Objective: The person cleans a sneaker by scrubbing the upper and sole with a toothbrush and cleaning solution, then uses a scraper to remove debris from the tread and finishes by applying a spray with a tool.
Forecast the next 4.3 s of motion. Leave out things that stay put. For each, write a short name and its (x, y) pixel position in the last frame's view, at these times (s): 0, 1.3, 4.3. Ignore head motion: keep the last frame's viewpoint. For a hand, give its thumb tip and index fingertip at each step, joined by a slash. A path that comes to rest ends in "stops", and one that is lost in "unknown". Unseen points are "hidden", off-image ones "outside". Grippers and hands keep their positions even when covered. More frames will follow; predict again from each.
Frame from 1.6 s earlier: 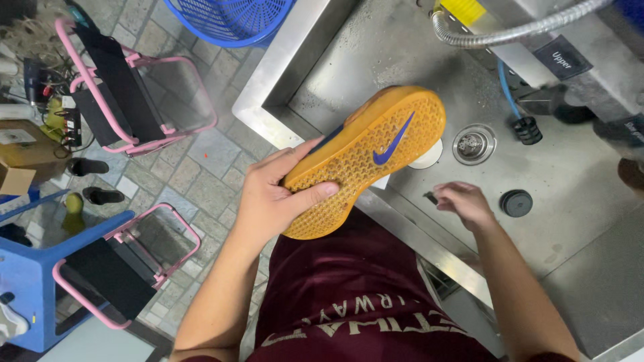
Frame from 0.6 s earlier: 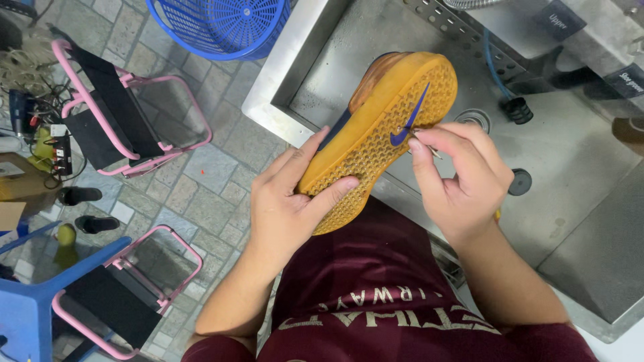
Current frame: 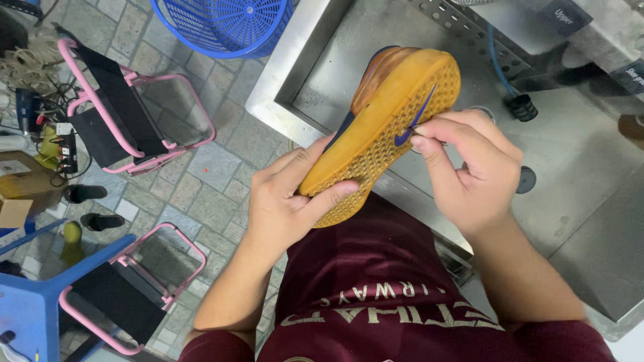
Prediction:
sneaker with gum sole and blue swoosh: (380, 133) (356, 109) (253, 98)
small metal pick: (416, 132) (465, 163) hidden
left hand: (353, 187)/(330, 134) (330, 151)/(311, 105) (234, 115)/(220, 95)
right hand: (417, 134)/(423, 129) (458, 161)/(463, 159) unknown

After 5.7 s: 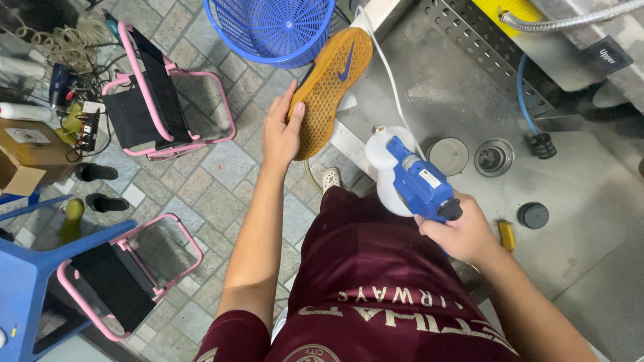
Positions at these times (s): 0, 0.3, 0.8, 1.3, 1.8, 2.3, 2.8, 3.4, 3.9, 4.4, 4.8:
sneaker with gum sole and blue swoosh: (328, 93) (332, 92) (334, 92) (332, 93) (331, 91) (333, 91) (335, 91) (336, 92) (339, 88) (334, 77) (330, 81)
blue spray gun with white bottle: (413, 179) (409, 180) (408, 181) (407, 177) (415, 165) (408, 168) (399, 171) (397, 171) (392, 175) (399, 169) (406, 157)
left hand: (303, 105)/(295, 82) (305, 105)/(297, 82) (301, 115)/(297, 84) (298, 123)/(295, 90) (298, 121)/(295, 94) (300, 122)/(296, 96) (302, 122)/(297, 96) (306, 129)/(298, 96) (313, 125)/(302, 93) (314, 118)/(297, 86) (313, 114)/(295, 85)
right hand: (424, 226)/(420, 214) (421, 223)/(419, 211) (419, 224)/(416, 214) (415, 220)/(414, 208) (422, 214)/(418, 202) (415, 216)/(412, 205) (408, 216)/(407, 206) (406, 217)/(405, 205) (402, 216)/(400, 199) (409, 213)/(406, 195) (422, 200)/(418, 180)

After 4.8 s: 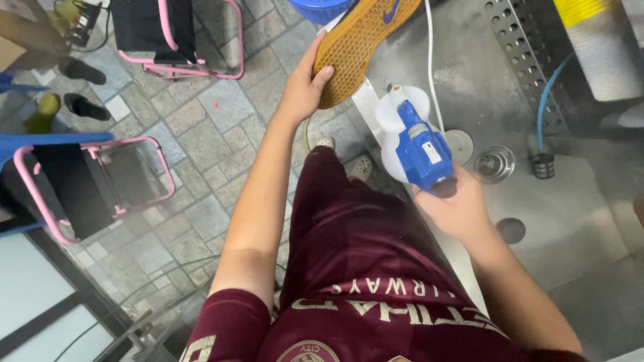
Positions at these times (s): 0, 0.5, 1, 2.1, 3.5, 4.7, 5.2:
sneaker with gum sole and blue swoosh: (360, 42) (360, 46) (367, 47) (365, 47) (364, 49) (359, 49) (372, 35)
blue spray gun with white bottle: (417, 144) (422, 144) (426, 141) (421, 137) (424, 133) (415, 151) (445, 152)
left hand: (331, 74)/(322, 35) (330, 73)/(320, 34) (335, 75)/(326, 36) (335, 76)/(325, 38) (333, 78)/(323, 39) (330, 78)/(320, 39) (357, 56)/outside
right hand: (419, 190)/(421, 171) (422, 189)/(425, 172) (424, 188)/(424, 176) (420, 185)/(421, 172) (421, 183)/(420, 174) (425, 194)/(425, 176) (447, 198)/(446, 185)

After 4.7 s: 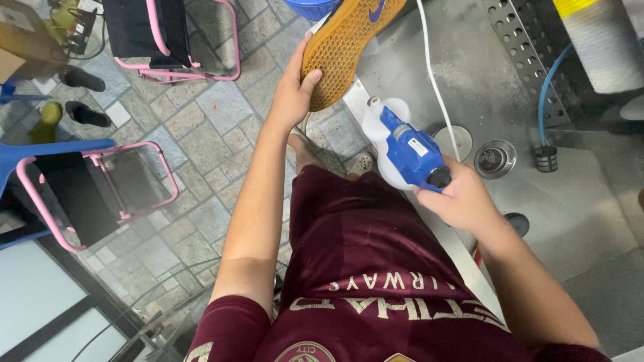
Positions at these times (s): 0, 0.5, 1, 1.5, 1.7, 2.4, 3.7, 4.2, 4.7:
sneaker with gum sole and blue swoosh: (347, 42) (359, 28) (311, 24) (309, 54) (321, 61) (324, 59) (324, 60) (323, 56) (321, 55)
blue spray gun with white bottle: (406, 147) (438, 147) (465, 151) (444, 144) (440, 135) (415, 134) (399, 136) (404, 142) (397, 144)
left hand: (319, 74)/(307, 34) (345, 50)/outside outside (261, 72)/(238, 77) (283, 92)/(258, 73) (296, 99)/(274, 72) stops
right hand: (418, 191)/(418, 172) (441, 193)/(439, 180) (452, 191)/(455, 170) (442, 189)/(440, 179) (436, 183)/(433, 170) (420, 182)/(418, 172) (405, 180)/(408, 163) (407, 188)/(407, 175) (403, 190)/(404, 174)

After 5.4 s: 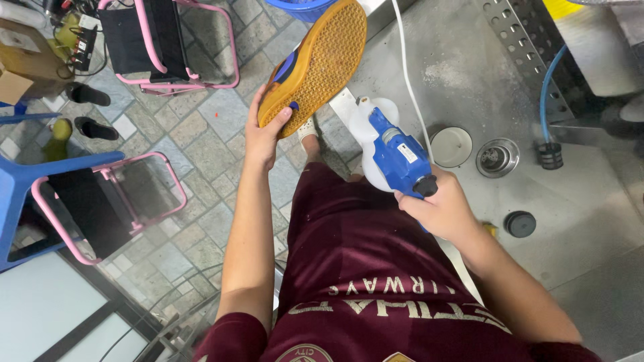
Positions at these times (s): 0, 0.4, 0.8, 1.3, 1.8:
blue spray gun with white bottle: (394, 151) (394, 148) (388, 149) (393, 156) (376, 162)

